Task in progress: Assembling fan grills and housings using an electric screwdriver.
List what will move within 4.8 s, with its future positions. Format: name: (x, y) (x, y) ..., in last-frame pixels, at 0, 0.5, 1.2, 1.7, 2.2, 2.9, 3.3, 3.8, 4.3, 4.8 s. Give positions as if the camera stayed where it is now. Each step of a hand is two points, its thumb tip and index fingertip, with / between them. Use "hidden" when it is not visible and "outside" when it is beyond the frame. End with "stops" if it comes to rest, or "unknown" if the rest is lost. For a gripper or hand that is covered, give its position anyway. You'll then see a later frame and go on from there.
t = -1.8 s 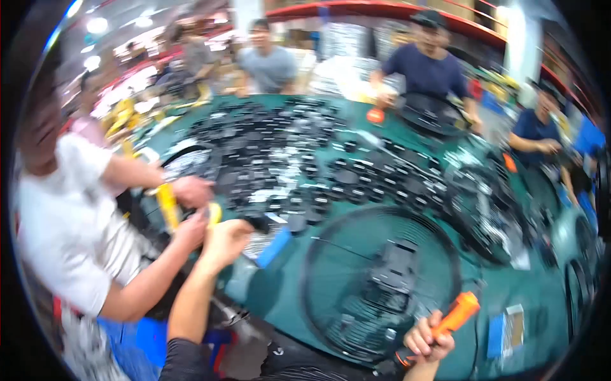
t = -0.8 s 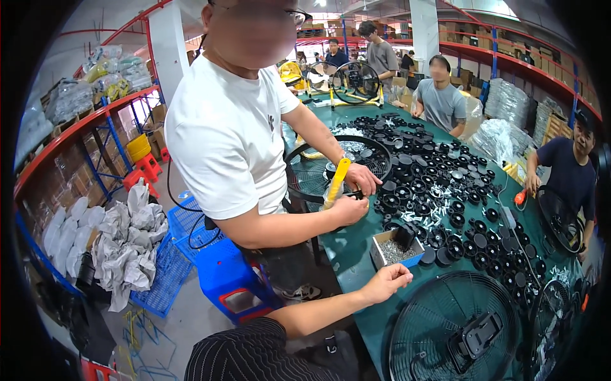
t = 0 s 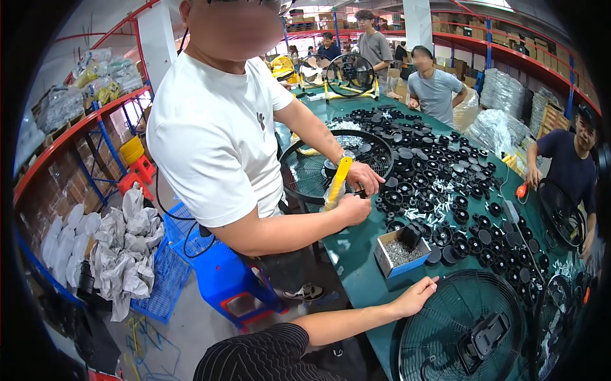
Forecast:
left hand: (435, 287)/(435, 292) (400, 339)/(401, 339) outside outside outside outside outside outside outside outside

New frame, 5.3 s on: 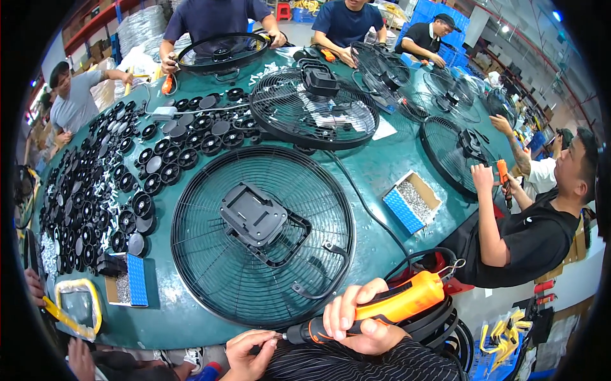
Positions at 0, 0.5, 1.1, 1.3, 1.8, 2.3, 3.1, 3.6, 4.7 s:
orange and black electric screwdriver: (368, 313) (373, 312) (367, 314) (366, 315) (364, 316) (358, 318) (317, 344) (276, 346) (234, 335)
small silver screw: (277, 336) (276, 336) (277, 338) (277, 338) (276, 338) (278, 341) (275, 337) (268, 328) hidden
left hand: (273, 341)/(273, 335) (272, 339)/(269, 335) (272, 342)/(269, 338) (272, 343)/(269, 338) (272, 343)/(270, 338) (273, 345)/(270, 341) (273, 342)/(255, 351) (270, 337)/(247, 345) (265, 336)/(240, 345)
right hand: (374, 326)/(367, 297) (373, 326)/(370, 296) (369, 328)/(364, 297) (367, 328)/(362, 298) (365, 329)/(360, 298) (357, 332)/(350, 302) (335, 367)/(337, 331) outside/(269, 360) (225, 365)/(211, 331)

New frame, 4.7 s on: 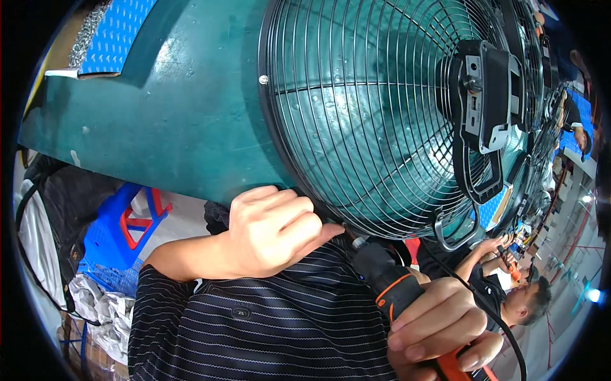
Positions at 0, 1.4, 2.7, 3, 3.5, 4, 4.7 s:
orange and black electric screwdriver: (412, 310) (495, 279) (473, 186) (474, 187) (471, 185) (465, 192) (466, 190)
black fan grill with motor housing: (387, 110) (387, 110) (498, 70) (493, 74) (494, 90) (539, 30) hidden
left hand: (332, 233)/(295, 238) (327, 214)/(295, 214) unknown
right hand: outside/(480, 366) (510, 281)/(519, 255) (468, 180)/(483, 188) (468, 180)/(485, 188) (467, 179)/(480, 188) stops

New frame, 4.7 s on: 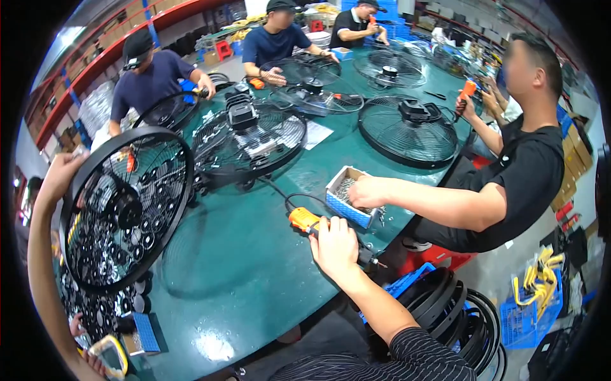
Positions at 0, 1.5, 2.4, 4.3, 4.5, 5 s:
black fan grill with motor housing: (126, 210) (79, 247) hidden hidden hidden hidden
black plastic ring: hidden hidden hidden (464, 343) (475, 343) (512, 353)
left hand: (83, 154)/(83, 173) (67, 230)/(64, 242) (102, 258)/(95, 260) (223, 252)/(217, 253) (221, 251)/(216, 252) (217, 247)/(214, 249)
right hand: (314, 238)/(326, 219) (323, 232)/(331, 215) (320, 237)/(326, 226) (486, 362)/(484, 369) (496, 358)/(496, 362) unknown

